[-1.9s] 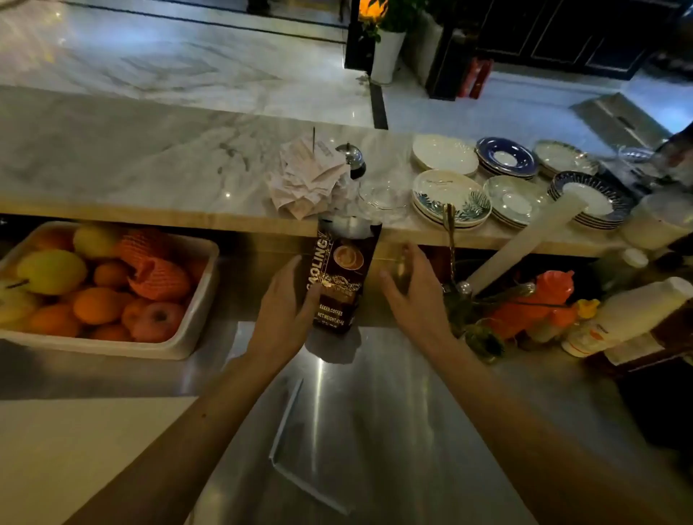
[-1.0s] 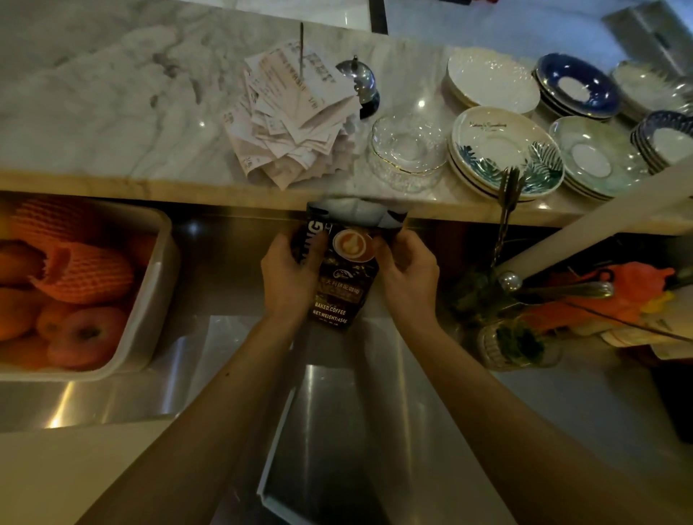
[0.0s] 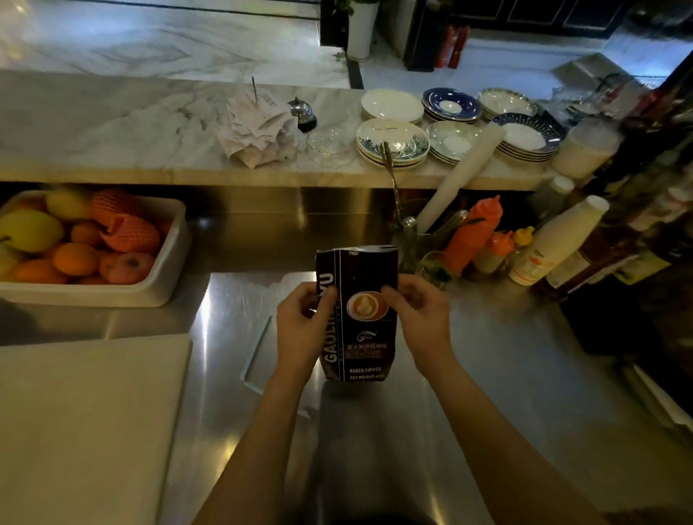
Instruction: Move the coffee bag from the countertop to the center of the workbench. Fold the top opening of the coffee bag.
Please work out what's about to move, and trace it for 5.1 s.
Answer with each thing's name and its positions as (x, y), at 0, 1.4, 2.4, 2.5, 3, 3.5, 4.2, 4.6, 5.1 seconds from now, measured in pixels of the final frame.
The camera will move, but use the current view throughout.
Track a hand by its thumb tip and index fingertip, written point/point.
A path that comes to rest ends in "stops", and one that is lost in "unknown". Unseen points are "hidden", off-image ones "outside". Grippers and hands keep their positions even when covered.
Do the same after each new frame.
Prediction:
black coffee bag: (357, 316) (382, 401) stops
left hand: (333, 291)/(336, 292) (357, 357)/(369, 359) (343, 370)/(364, 359) (343, 369)/(367, 362) (364, 358)/(366, 354) (364, 361)/(366, 361) (368, 365)/(371, 365) (372, 381)/(370, 375) (368, 392)/(363, 378)
right hand: (387, 289)/(385, 282) (389, 343)/(392, 347) (419, 359)/(416, 360) (419, 359)/(417, 360) (415, 351)/(405, 351) (383, 351)/(382, 355) (393, 360)/(390, 364) (396, 358)/(394, 362) (399, 370)/(404, 371)

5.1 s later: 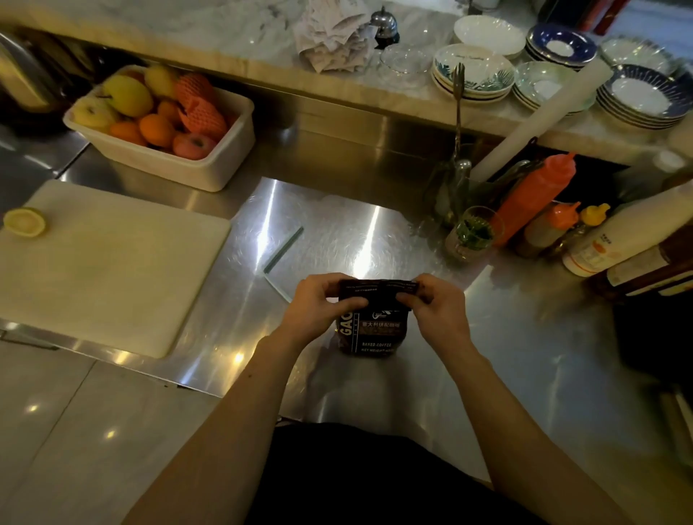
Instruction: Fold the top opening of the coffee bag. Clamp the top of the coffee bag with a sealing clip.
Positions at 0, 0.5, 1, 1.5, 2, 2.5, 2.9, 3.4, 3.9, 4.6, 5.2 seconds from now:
black coffee bag: (374, 319) (323, 303) (195, 295) (167, 288) (193, 278) (288, 282) (359, 291) (365, 292) (368, 293) (372, 294) (373, 290)
light blue sealing clip: (271, 268) (271, 268) (271, 268) (266, 288) (275, 238) (375, 264) (440, 267) (401, 269) (381, 263) (373, 263) (369, 266)
left hand: (362, 302)/(362, 290) (297, 287)/(299, 274) (175, 289)/(168, 273) (152, 280)/(148, 268) (187, 269)/(179, 258) (283, 270)/(282, 259) (346, 279)/(350, 265) (351, 277)/(355, 264) (354, 278)/(358, 267) (361, 283)/(363, 270) (364, 273)/(367, 262)
right hand: (399, 296)/(403, 297) (339, 275)/(338, 269) (266, 271)/(271, 244) (258, 277)/(260, 269) (281, 256)/(280, 248) (382, 261)/(385, 242) (456, 270)/(458, 255) (429, 273)/(428, 259) (413, 265)/(409, 252) (406, 264)/(401, 254) (402, 265)/(396, 254)

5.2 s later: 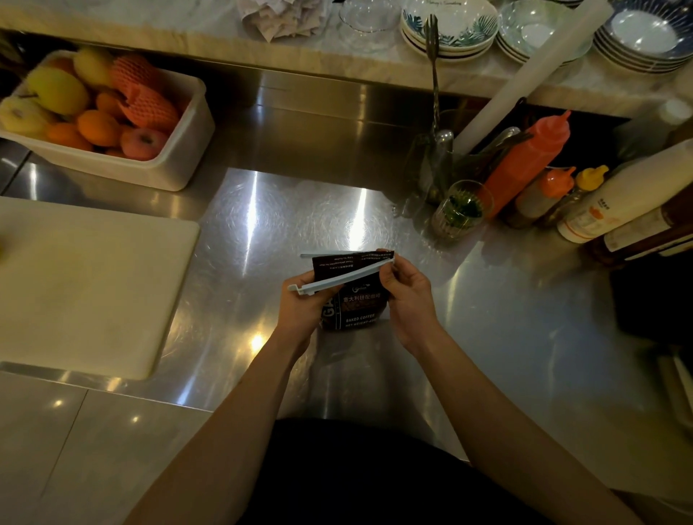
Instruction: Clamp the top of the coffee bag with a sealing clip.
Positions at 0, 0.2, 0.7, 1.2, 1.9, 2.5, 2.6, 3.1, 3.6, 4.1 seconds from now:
black coffee bag: (353, 294) (351, 294) (354, 295) (357, 298) (355, 305) stops
light blue sealing clip: (343, 273) (342, 272) (344, 276) (353, 272) (355, 280) (348, 287) (357, 289) (357, 288) (354, 281) (359, 280)
left hand: (341, 276)/(343, 264) (340, 277)/(342, 264) (340, 275)/(344, 264) (335, 287)/(320, 256) (328, 287)/(326, 267) (337, 292)/(338, 263) (345, 287)/(346, 267) (342, 262)/(346, 262) (341, 263)/(344, 258) (346, 276)/(349, 258)
right hand: (382, 264)/(374, 252) (377, 262)/(371, 254) (375, 269)/(377, 260) (382, 274)/(385, 265) (382, 282)/(378, 271) (392, 276)/(383, 275) (389, 277)/(379, 274) (398, 276)/(393, 269) (397, 275)/(388, 271) (382, 283)/(386, 272)

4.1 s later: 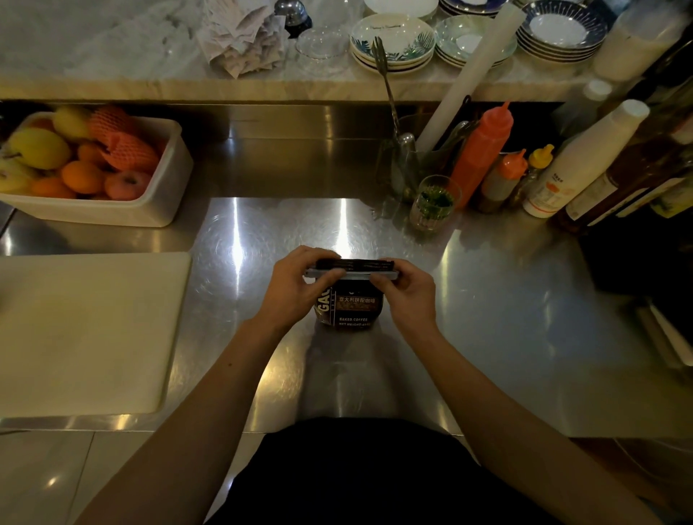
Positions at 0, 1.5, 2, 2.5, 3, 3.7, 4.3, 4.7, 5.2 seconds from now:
black coffee bag: (350, 299) (347, 296) (346, 296) (344, 299) (344, 298) (343, 299) (344, 296) (345, 290) (319, 276)
light blue sealing clip: (351, 275) (344, 273) (342, 274) (341, 278) (341, 276) (336, 276) (340, 272) (342, 268) (314, 253)
left hand: (338, 273)/(338, 256) (330, 273)/(328, 251) (312, 278)/(311, 267) (314, 281)/(313, 276) (318, 278)/(315, 273) (320, 277)/(310, 275) (316, 275)/(307, 272) (321, 277)/(321, 269) (287, 265)/(287, 254)
right hand: (373, 275)/(374, 264) (364, 275)/(367, 258) (363, 276)/(365, 263) (364, 278)/(366, 264) (365, 277)/(365, 262) (346, 280)/(344, 265) (366, 274)/(358, 265) (370, 278)/(370, 260) (347, 260)/(347, 239)

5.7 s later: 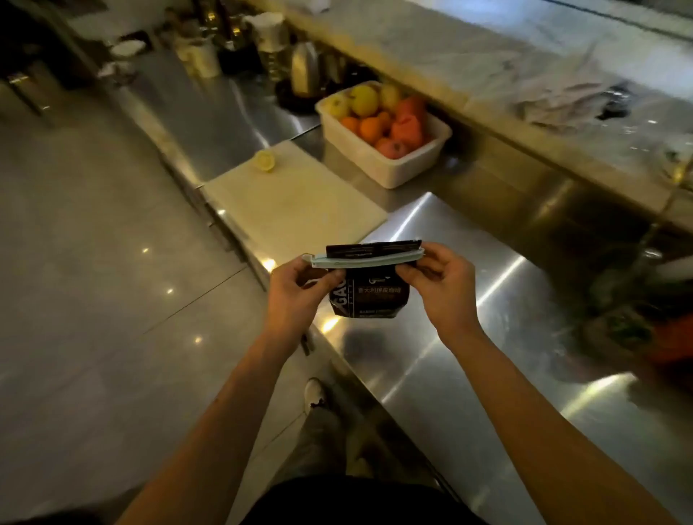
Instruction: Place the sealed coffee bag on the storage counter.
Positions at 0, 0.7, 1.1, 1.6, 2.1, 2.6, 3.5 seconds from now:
black coffee bag: (370, 283) outside hidden hidden hidden hidden hidden
light blue sealing clip: (365, 260) outside hidden hidden hidden hidden hidden
right hand: (398, 268)/(404, 248) outside unknown

